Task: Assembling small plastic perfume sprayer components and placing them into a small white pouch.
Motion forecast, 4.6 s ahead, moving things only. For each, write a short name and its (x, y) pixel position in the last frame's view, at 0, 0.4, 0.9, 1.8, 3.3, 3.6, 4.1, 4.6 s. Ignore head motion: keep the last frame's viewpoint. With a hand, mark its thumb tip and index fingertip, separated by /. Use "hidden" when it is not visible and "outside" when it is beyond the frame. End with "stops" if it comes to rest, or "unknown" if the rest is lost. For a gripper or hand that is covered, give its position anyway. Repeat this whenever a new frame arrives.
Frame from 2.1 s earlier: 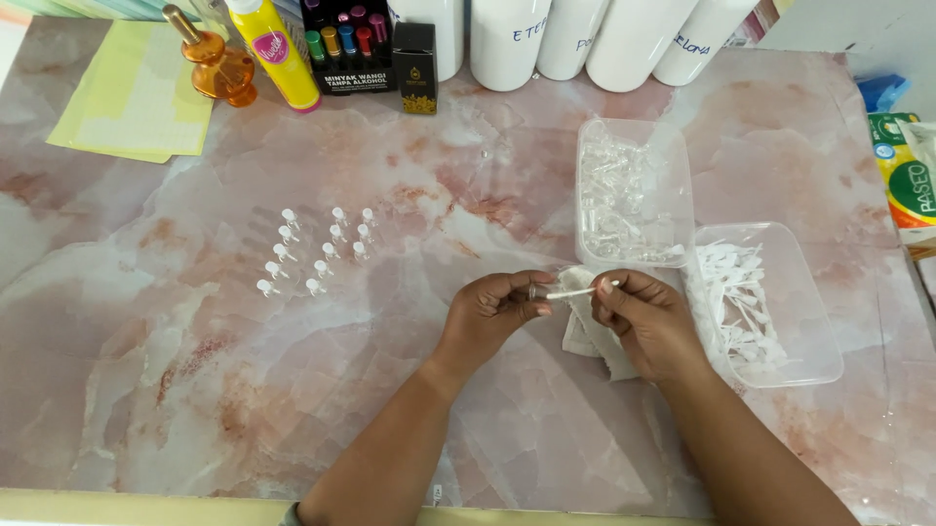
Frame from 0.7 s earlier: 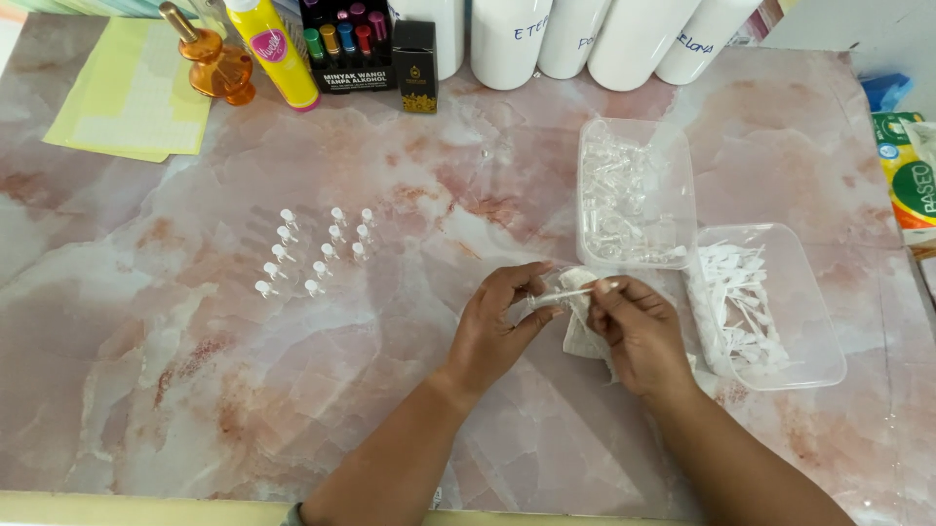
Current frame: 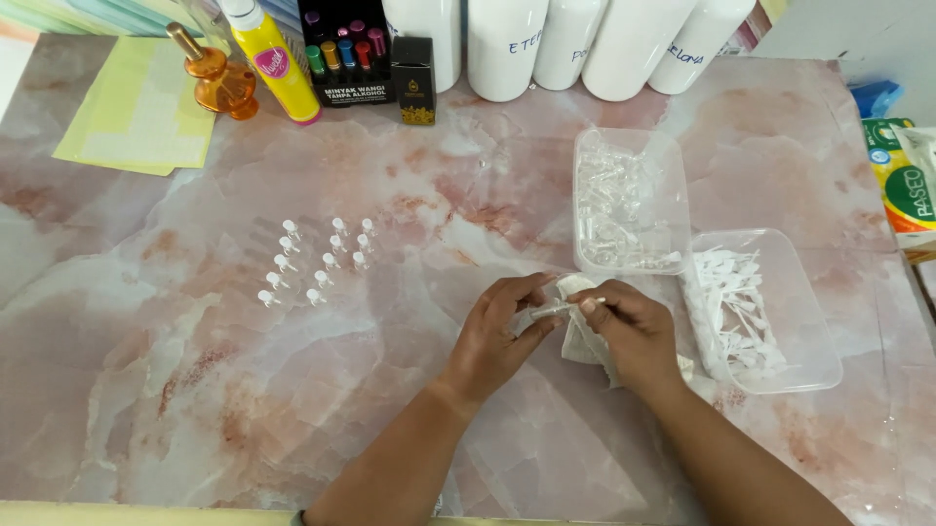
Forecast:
small clear glass vial: (541, 311) (541, 302) (542, 310) (545, 311) (536, 308) (526, 293) (503, 269) (519, 278)
white cotton swab: (569, 305) (570, 304) (570, 308) (570, 308) (561, 304) (580, 293) (548, 298) (543, 302)
left hand: (557, 319)/(549, 276) (542, 308)/(545, 273) (558, 321)/(548, 276) (558, 319)/(561, 282) (546, 318)/(548, 272) (530, 301)/(533, 262) (512, 277)/(499, 244) (529, 293)/(517, 267)
right hand: (580, 296)/(575, 299) (586, 291)/(581, 301) (590, 311)/(576, 302) (587, 303)/(583, 299) (575, 302)/(567, 296) (598, 288)/(595, 287) (557, 311)/(544, 300) (599, 308)/(601, 296)

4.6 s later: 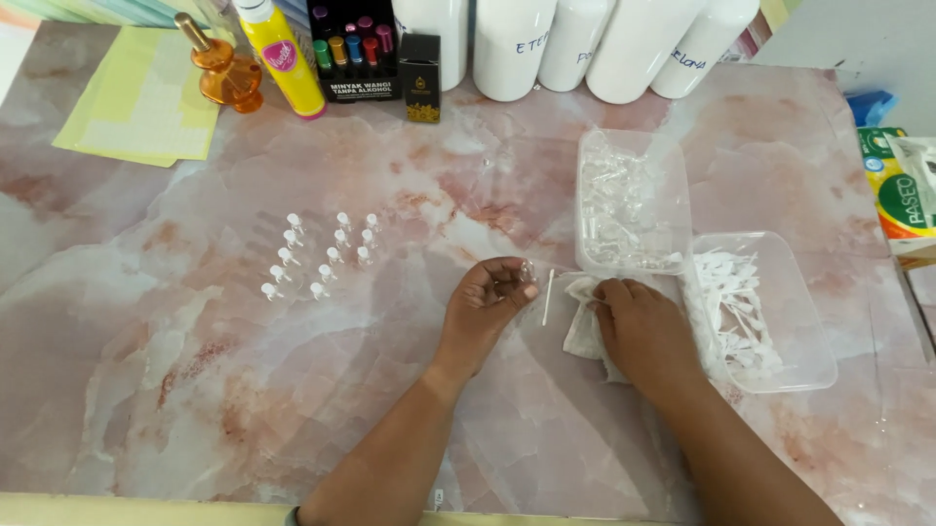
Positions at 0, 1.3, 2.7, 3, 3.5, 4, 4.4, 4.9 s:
small clear glass vial: (524, 273) (547, 303) (543, 299) (542, 297) (550, 291) (542, 298) (552, 308) (549, 305)
white cloth: (588, 324) (572, 333) (570, 338) (563, 338) (562, 323) (565, 313) stops
left hand: (533, 288)/(521, 262) (566, 323)/(548, 299) (558, 310)/(547, 270) (560, 308)/(551, 274) (558, 313)/(535, 254) (579, 336)/(519, 254) (561, 331)/(531, 255) (553, 319)/(537, 255)
right hand: (600, 304)/(602, 293) (575, 307)/(564, 294) (555, 318)/(562, 293) (557, 310)/(560, 286) (559, 305)/(560, 280) (553, 309)/(548, 294) (578, 298)/(566, 297) (556, 312)/(554, 293)

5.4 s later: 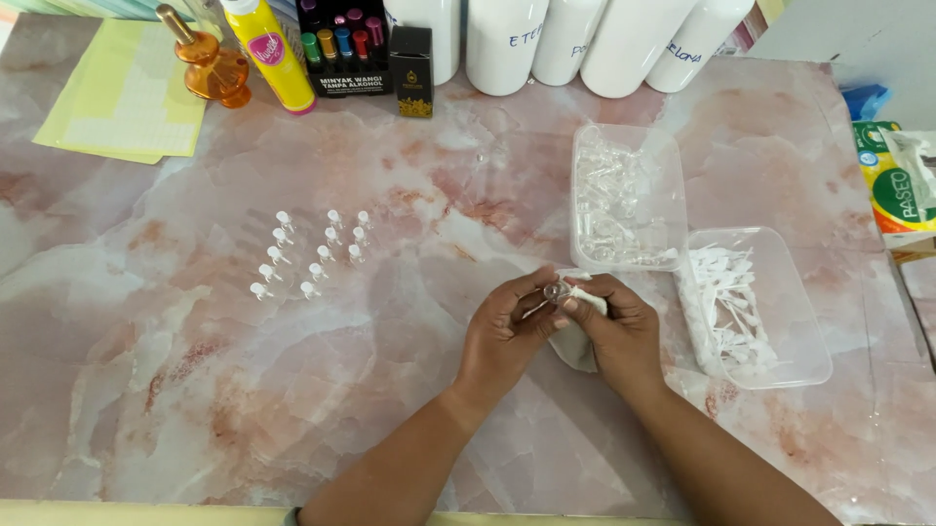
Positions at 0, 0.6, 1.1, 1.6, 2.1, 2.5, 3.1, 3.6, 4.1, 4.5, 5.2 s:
small clear glass vial: (551, 294) (547, 296) (542, 306) (543, 308) (552, 318) (569, 320) (515, 276) stops
white cloth: (575, 324) (564, 323) (547, 357) (574, 337) (578, 349) (588, 349) (616, 338) (653, 327) stops
left hand: (571, 323)/(547, 267) (557, 319)/(542, 286) (565, 316)/(558, 286) (556, 320)/(527, 251) (567, 333)/(541, 254) (579, 335)/(564, 281) (521, 288)/(504, 241) (518, 300)/(502, 232) (512, 301)/(492, 230) (511, 297)/(486, 229) (512, 297)/(483, 227)
right hand: (563, 298)/(575, 292) (572, 310)/(564, 277) (564, 311)/(561, 301) (565, 314)/(562, 294) (573, 310)/(574, 297) (585, 305)/(583, 272) (631, 299)/(627, 281) (544, 304)/(540, 265) stops

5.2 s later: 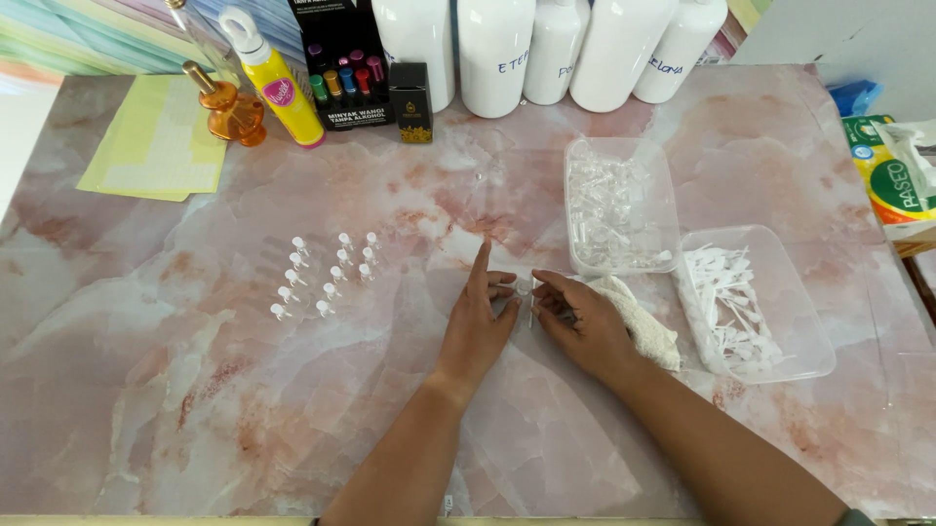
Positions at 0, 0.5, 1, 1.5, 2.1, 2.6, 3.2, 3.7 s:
small clear glass vial: (521, 289) (609, 284) hidden hidden hidden (527, 288) (542, 297) (548, 304)
left hand: (513, 306)/(482, 241) (606, 308)/(596, 261) (807, 287)/(728, 265) (823, 312)/(752, 269) (820, 306)/(769, 272) (529, 314)/(514, 254) (531, 308)/(537, 281) (548, 320)/(551, 290)
right hand: (539, 310)/(536, 271) (629, 273)/(629, 254) (735, 292)/(726, 275) (763, 309)/(744, 284) (799, 281)/(783, 258) (545, 296)/(547, 265) (559, 300)/(560, 281) (555, 304)/(560, 283)

